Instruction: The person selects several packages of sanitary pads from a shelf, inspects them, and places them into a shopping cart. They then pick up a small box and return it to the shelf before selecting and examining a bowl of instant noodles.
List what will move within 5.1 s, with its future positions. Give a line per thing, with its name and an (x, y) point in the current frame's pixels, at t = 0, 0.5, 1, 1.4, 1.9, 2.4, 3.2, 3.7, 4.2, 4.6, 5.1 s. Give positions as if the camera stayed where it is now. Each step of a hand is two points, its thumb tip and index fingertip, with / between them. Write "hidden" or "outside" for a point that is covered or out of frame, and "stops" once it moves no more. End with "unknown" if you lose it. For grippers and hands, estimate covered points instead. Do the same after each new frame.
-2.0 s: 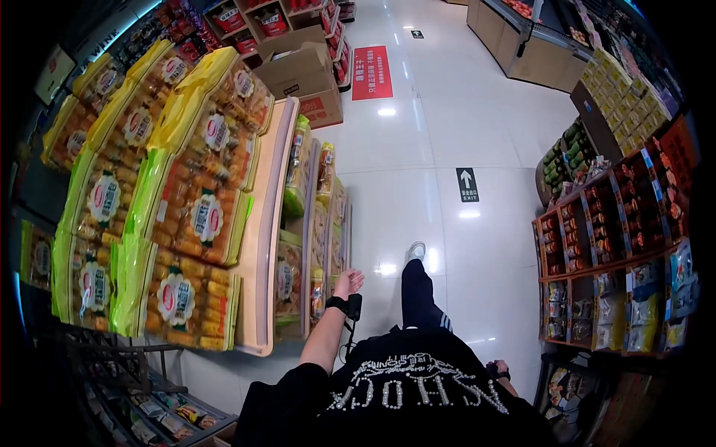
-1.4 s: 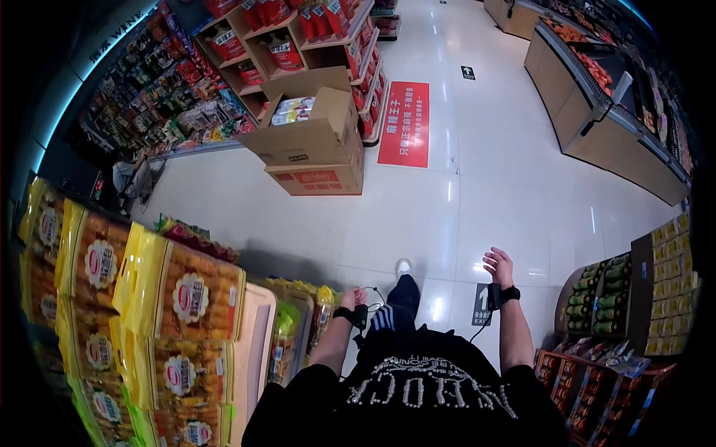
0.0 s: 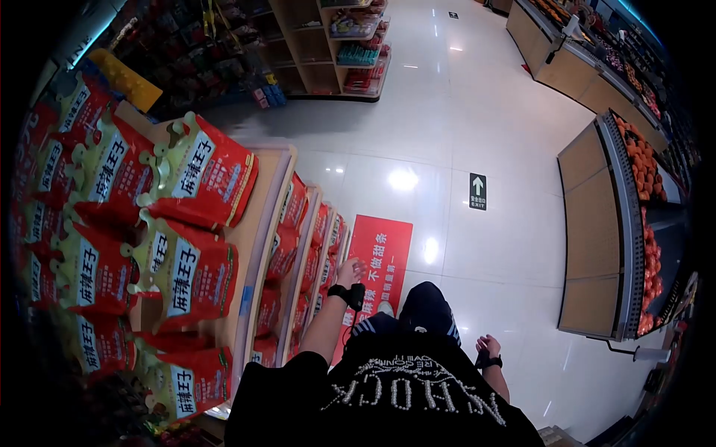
left hand: (354, 257)/(357, 257) (364, 136)/(365, 138) (385, 48)/(387, 51) (403, 18)/(404, 20) outside/(407, 2) outside outside outside (269, 4)/(269, 5) (238, 7)/(238, 9) (219, 19)/(220, 20)
right hand: (488, 333)/(485, 332) (488, 140)/(486, 142) (457, 52)/(455, 53) (465, 30)/(464, 33) outside outside outside outside outside outside (238, 9)/(238, 8)

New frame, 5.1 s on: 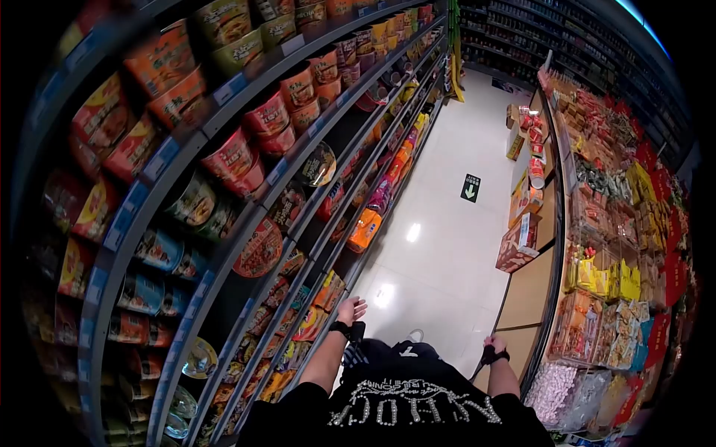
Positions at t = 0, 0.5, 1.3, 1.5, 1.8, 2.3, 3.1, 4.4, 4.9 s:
red instant noodle bowl: (374, 96) (374, 96) (374, 96) (378, 98) (380, 99) (406, 99) (414, 94) (416, 98) (401, 94)
left hand: (355, 296)/(359, 296) (382, 219)/(383, 220) (374, 100)/(370, 103) (372, 100)/(371, 100) (370, 100)/(369, 102) (395, 98)/(394, 101) (396, 95)/(401, 95) (396, 99)/(402, 100) (383, 99)/(388, 102)
right hand: (491, 331)/(491, 335) (477, 214)/(474, 212) (400, 93)/(396, 94) (386, 90)/(384, 92) (387, 90)/(385, 89) (420, 95)/(411, 94) (427, 87)/(419, 89) (427, 93)/(418, 97) (411, 87)/(404, 91)

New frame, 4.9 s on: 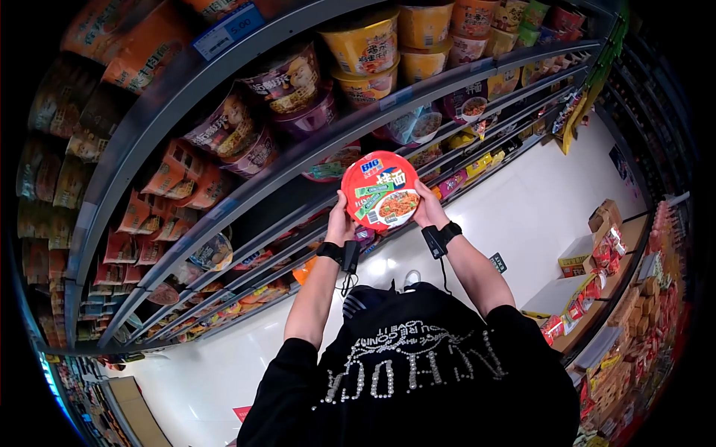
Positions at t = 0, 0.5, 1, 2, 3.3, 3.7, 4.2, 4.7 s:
red instant noodle bowl: (380, 190) (337, 171) (344, 166) stops
purple instant noodle bowl: (411, 124) (411, 124) (411, 124) (422, 125) (457, 233) (492, 209) (503, 212) (502, 211)
left hand: (339, 188)/(357, 187) (309, 187)/(308, 180) (318, 183)/(320, 180) (400, 138)/(396, 142) (429, 231)/(430, 220) (453, 209)/(464, 203) (470, 219)/(478, 214) (477, 218)/(483, 214)
right hand: (418, 177)/(405, 174) (364, 152)/(361, 142) (376, 161)/(378, 162) (438, 125)/(444, 118) (496, 226)/(479, 221) (528, 194)/(508, 193) (537, 192)/(519, 192) (537, 191)/(519, 192)

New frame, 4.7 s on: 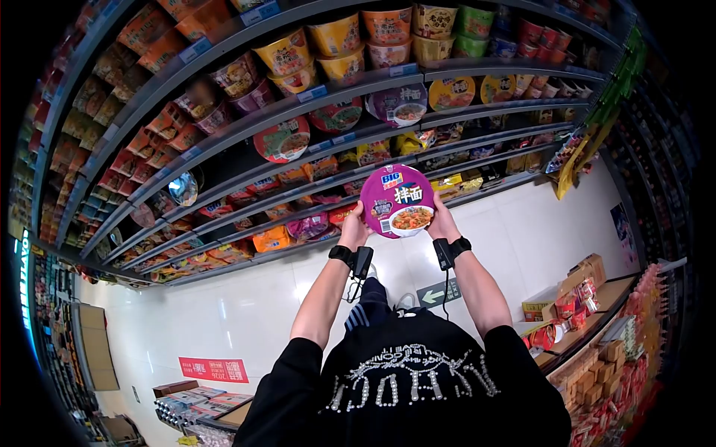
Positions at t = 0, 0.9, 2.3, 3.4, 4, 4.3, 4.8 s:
purple instant noodle bowl: (397, 201) (358, 170) (345, 128) hidden hidden hidden hidden
left hand: (360, 198)/(373, 198) (335, 180)/(334, 172) (380, 185)/(383, 185) (579, 201)/(578, 203) (619, 177)/(619, 179) (633, 164)/(633, 166) (635, 136)/(635, 137)
right hand: (439, 189)/(421, 188) (375, 176)/(376, 162) (454, 213)/(450, 213) (605, 261)/(601, 260) (637, 233)/(636, 233) (651, 196)/(649, 196) (650, 168)/(648, 169)

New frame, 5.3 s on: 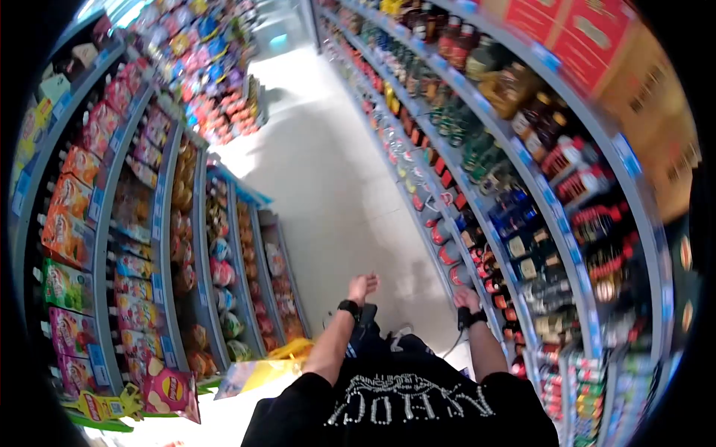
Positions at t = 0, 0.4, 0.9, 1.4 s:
left hand: (368, 273)/(372, 271) (335, 199)/(338, 202) (311, 118)/(314, 122) (283, 85)/(286, 89)
right hand: (464, 286)/(459, 284) (422, 194)/(419, 198) (399, 132)/(396, 132) (351, 73)/(349, 73)

